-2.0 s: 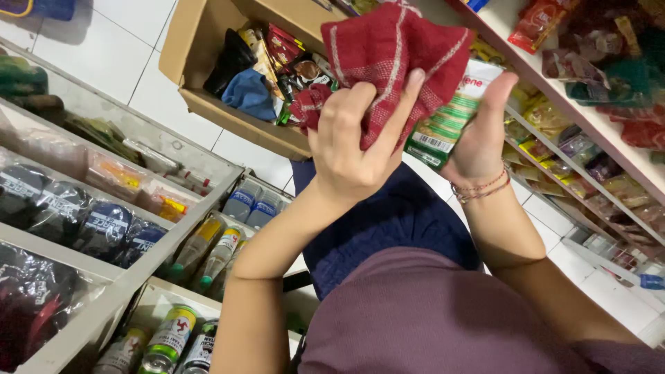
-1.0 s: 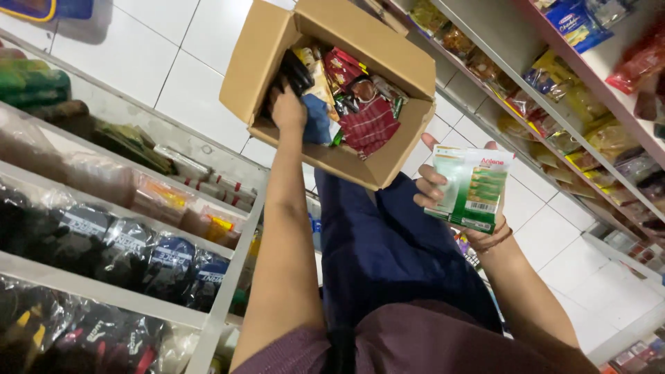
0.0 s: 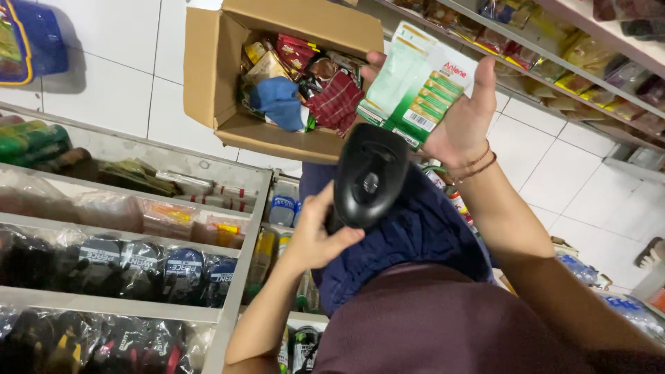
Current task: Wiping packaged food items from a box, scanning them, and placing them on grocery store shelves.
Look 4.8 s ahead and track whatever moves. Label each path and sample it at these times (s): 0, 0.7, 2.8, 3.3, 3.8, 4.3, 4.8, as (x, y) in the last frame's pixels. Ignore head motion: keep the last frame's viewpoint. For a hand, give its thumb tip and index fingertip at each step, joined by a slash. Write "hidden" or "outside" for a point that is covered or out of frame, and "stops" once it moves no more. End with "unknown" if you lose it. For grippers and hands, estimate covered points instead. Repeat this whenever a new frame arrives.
red checkered cloth: (336, 104) (336, 104) (336, 104) (336, 104) (336, 104) (337, 93) (355, 98)
blue cloth: (277, 102) (277, 102) (277, 102) (277, 102) (277, 102) (282, 68) (301, 115)
black barcode scanner: (368, 179) (339, 116) (287, 60) stops
green and white Anlene sachet: (418, 85) (445, 93) hidden hidden hidden hidden hidden
left hand: (366, 227)/(359, 185) (342, 155)/(337, 149) unknown
right hand: (500, 59)/(393, 43) (510, 42)/(413, 48) unknown

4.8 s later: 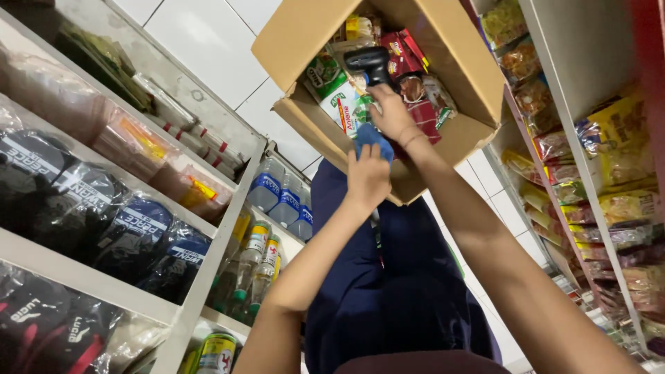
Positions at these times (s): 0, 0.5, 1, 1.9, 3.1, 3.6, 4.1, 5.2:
blue cloth: (373, 142) (393, 139) (384, 136) (384, 136) (384, 136) (384, 136) (384, 136) (382, 69)
green and white Anlene sachet: (355, 112) (391, 96) (465, 109) (664, 246) hidden hidden hidden hidden
left hand: (382, 179)/(379, 170) (393, 164)/(391, 159) (431, 87)/(437, 72) outside outside unknown
right hand: (371, 106)/(366, 91) (398, 99)/(410, 90) (473, 114)/(483, 97) (591, 235)/(591, 226) unknown

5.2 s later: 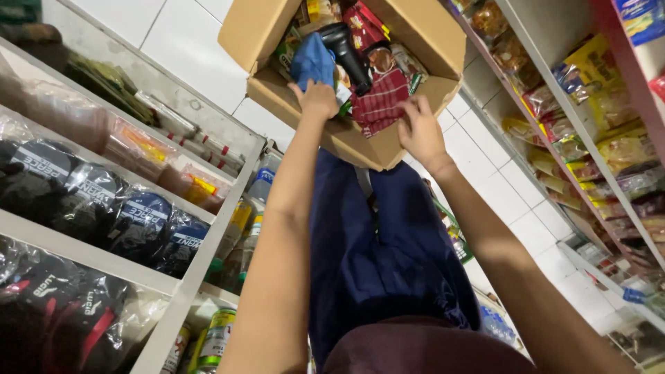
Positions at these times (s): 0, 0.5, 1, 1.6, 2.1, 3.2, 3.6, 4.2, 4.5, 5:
red checkered cloth: (380, 102) (361, 114) (320, 95) (312, 78) (303, 59) stops
blue cloth: (313, 62) (319, 94) (293, 75) (302, 40) (280, 50) stops
black barcode scanner: (346, 54) (346, 54) (346, 54) (346, 54) (346, 54) (317, 41) (307, 35) (329, 102) (429, 176) (476, 195)
green and white Anlene sachet: hidden (399, 91) (399, 91) (391, 119) (387, 108) (406, 85) (440, 83) (466, 76) (482, 81) (504, 93)
left hand: (329, 106)/(327, 97) (319, 90)/(314, 90) (326, 109)/(306, 83) (315, 81)/(320, 64) (337, 105)/(332, 70) (343, 60)/(333, 48) (334, 50)/(289, 45) (337, 152)/(329, 134) (414, 213)/(402, 189) (444, 229)/(432, 205)
right hand: (401, 123)/(398, 108) (378, 119)/(383, 113) (368, 115)/(360, 99) (412, 129)/(408, 106) (410, 97)/(409, 93) (398, 104)/(405, 74) (459, 88)/(441, 74) (483, 81)/(460, 68) (503, 84)/(476, 66) (519, 92)/(494, 76)

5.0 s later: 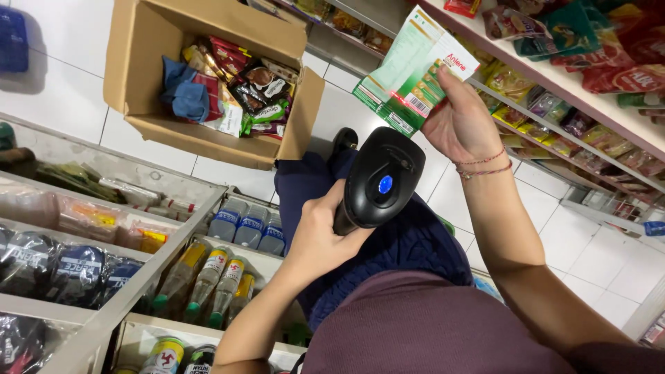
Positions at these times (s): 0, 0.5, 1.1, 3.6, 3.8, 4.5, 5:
blue cloth: (185, 91) (185, 91) (185, 91) (185, 91) (185, 91) (214, 73) (185, 105)
black barcode scanner: (379, 182) (309, 104) (278, 104) (254, 99) stops
green and white Anlene sachet: (416, 73) (457, 88) (505, 105) hidden hidden hidden hidden
left hand: (376, 220)/(362, 198) (313, 136)/(294, 115) (306, 119)/(290, 95) (465, 68)/(491, 30) (337, 155)/(334, 130) (249, 101)/(248, 93) (272, 135)/(274, 109)
right hand: (446, 68)/(421, 57) (484, 81)/(463, 67) (538, 100)/(514, 85) unknown

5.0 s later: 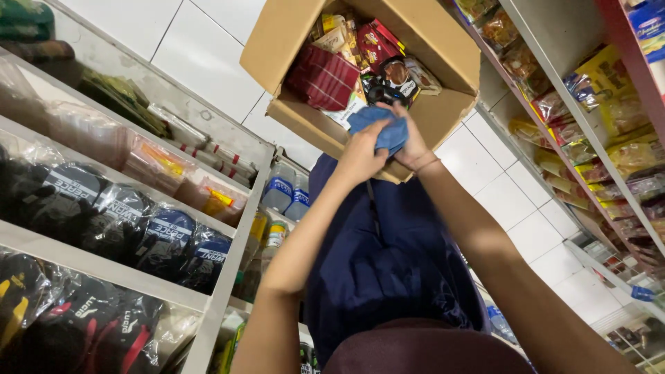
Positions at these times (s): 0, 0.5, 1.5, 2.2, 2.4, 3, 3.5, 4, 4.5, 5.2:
blue cloth: (378, 128) (332, 165) outside outside outside outside outside outside outside outside
white AMH sachet: (351, 107) (342, 112) (638, 204) outside outside outside outside outside outside outside
left hand: (383, 149)/(390, 122) (331, 187)/(332, 162) (519, 203)/(539, 169) (660, 232)/outside (615, 265)/(654, 251) outside (658, 238)/(597, 183) (635, 233)/outside (643, 189)/outside (598, 206)/(653, 183)
right hand: (399, 105)/(380, 105) (347, 111)/(354, 89) (583, 152)/(489, 123) outside/(610, 119) outside outside outside/(654, 102) outside outside/(639, 101) outside/(612, 104)

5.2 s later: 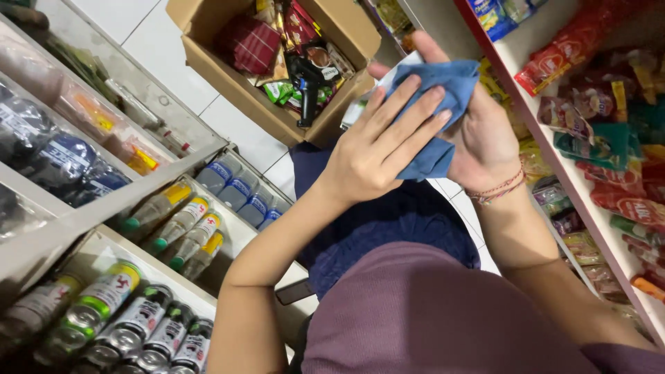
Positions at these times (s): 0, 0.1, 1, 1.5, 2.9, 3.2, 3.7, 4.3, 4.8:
red checkered cloth: (250, 46) (250, 46) (250, 46) (293, 38) (484, 77) (507, 119) (564, 166) (408, 150) (331, 20)
blue cloth: (434, 114) (423, 116) (343, 59) (306, 66) (306, 66) (306, 66) (306, 66) (306, 66) hidden
white AMH sachet: (400, 88) (400, 86) (413, 89) (418, 136) (516, 95) (514, 105) (479, 82) (423, 77) (431, 84)
left hand: (420, 143)/(442, 108) (410, 145)/(433, 113) (340, 81)/(340, 45) (305, 76)/(298, 47) (415, 150)/(431, 118) (438, 163)/(427, 130) (462, 193)/(492, 157) (414, 143)/(392, 88) (342, 54)/(335, 28)
right hand: (470, 58)/(418, 33) (472, 52)/(416, 30) (428, 83)/(416, 70) (445, 124)/(423, 122) (597, 107)/(533, 65) (514, 120)/(512, 83) (560, 93)/(488, 77) (446, 102)/(402, 88) (460, 83)/(426, 67)

